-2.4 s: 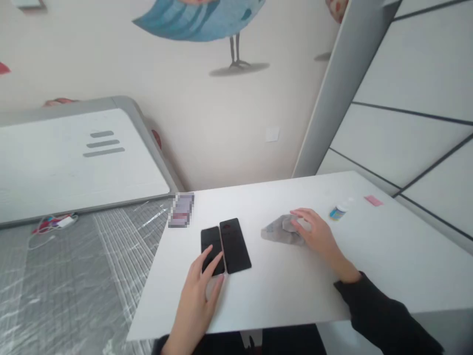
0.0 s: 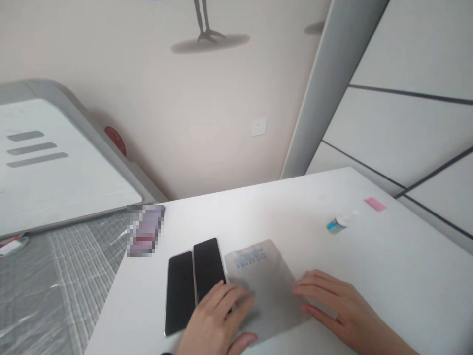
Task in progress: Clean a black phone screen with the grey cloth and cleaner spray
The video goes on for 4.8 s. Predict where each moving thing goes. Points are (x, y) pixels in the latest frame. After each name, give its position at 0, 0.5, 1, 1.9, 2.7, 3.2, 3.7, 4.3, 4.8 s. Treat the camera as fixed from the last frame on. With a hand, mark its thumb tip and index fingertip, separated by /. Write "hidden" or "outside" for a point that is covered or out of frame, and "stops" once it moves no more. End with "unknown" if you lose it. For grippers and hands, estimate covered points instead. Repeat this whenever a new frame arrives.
grey cleaning cloth: (264, 289) (266, 278) (264, 279) (264, 279) (264, 279) (267, 272) (289, 311) (281, 305) (290, 262)
small cleaner spray bottle: (340, 223) (340, 223) (341, 220) (290, 278) (301, 273) (356, 203) (352, 213) stops
larger black phone: (209, 271) (209, 271) (209, 271) (209, 271) (209, 271) (209, 271) (209, 271) (209, 271) (203, 288)
left hand: (258, 340)/(257, 303) (250, 292)/(243, 251) (211, 306)/(208, 271) (207, 302)/(204, 270) (205, 301)/(207, 271) (271, 313)/(267, 275) outside/(306, 303) (203, 312)/(202, 282) (242, 337)/(234, 292)
right hand: (299, 304)/(289, 294) (277, 276)/(270, 244) (338, 225)/(349, 205) (278, 279)/(267, 266) (290, 272)/(280, 257) (340, 207)/(352, 200) (340, 258)/(340, 242) (284, 284)/(296, 288) (296, 251)/(289, 243)

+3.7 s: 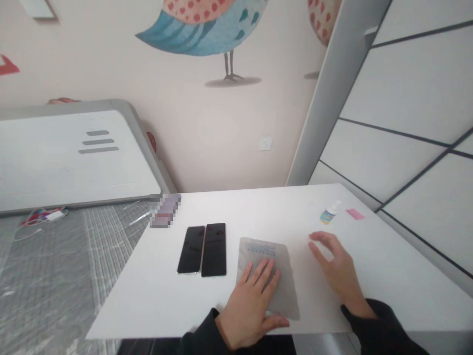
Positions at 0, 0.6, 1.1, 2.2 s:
grey cleaning cloth: (267, 276) (263, 277) (274, 245) (222, 277)
larger black phone: (214, 249) (214, 249) (218, 251) (234, 265)
left hand: (287, 328)/(280, 271) (202, 276)/(205, 251) (230, 297)/(227, 262) (211, 307)/(200, 271)
right hand: (311, 242)/(315, 234) (267, 260)/(276, 267) (279, 235)/(276, 231) (211, 337)/(211, 271)

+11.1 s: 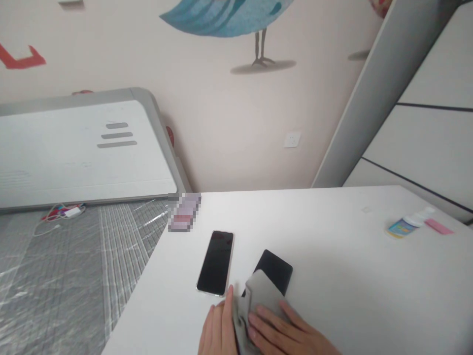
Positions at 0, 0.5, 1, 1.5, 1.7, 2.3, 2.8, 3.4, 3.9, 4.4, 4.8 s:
grey cleaning cloth: (259, 308) (256, 307) (256, 308) (256, 317) (276, 289) (276, 277) (277, 278) (264, 280) (260, 277) (258, 289) (272, 284)
larger black phone: hidden (268, 278) (269, 279) (269, 283) (260, 306) (261, 303) (262, 305) (265, 313) (263, 313) (262, 311) (259, 313)
right hand: outside/(245, 326) outside/(243, 319) outside/(240, 310) outside/(240, 317) (287, 340)/(270, 280) (281, 334)/(264, 273) (282, 331)/(268, 270) outside/(252, 283) (266, 352)/(252, 283) outside/(249, 287) (273, 332)/(261, 274)

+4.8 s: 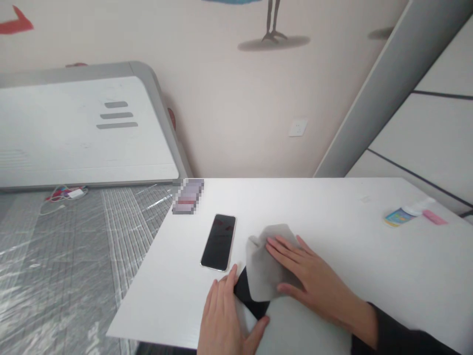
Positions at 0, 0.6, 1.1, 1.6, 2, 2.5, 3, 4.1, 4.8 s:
grey cleaning cloth: (271, 262) (260, 264) (267, 255) (260, 262) (277, 261) (275, 261) (266, 259) (254, 274) (269, 261)
larger black phone: (257, 286) (254, 292) (256, 283) (257, 285) (261, 280) (260, 278) (258, 287) (266, 259) (257, 285)
right hand: (270, 302)/(260, 254) (261, 313)/(254, 255) (261, 311)/(257, 251) (254, 324)/(250, 259) (270, 309)/(264, 253) (268, 312)/(261, 255) (262, 315)/(256, 255) (253, 334)/(240, 275) (269, 319)/(259, 261)

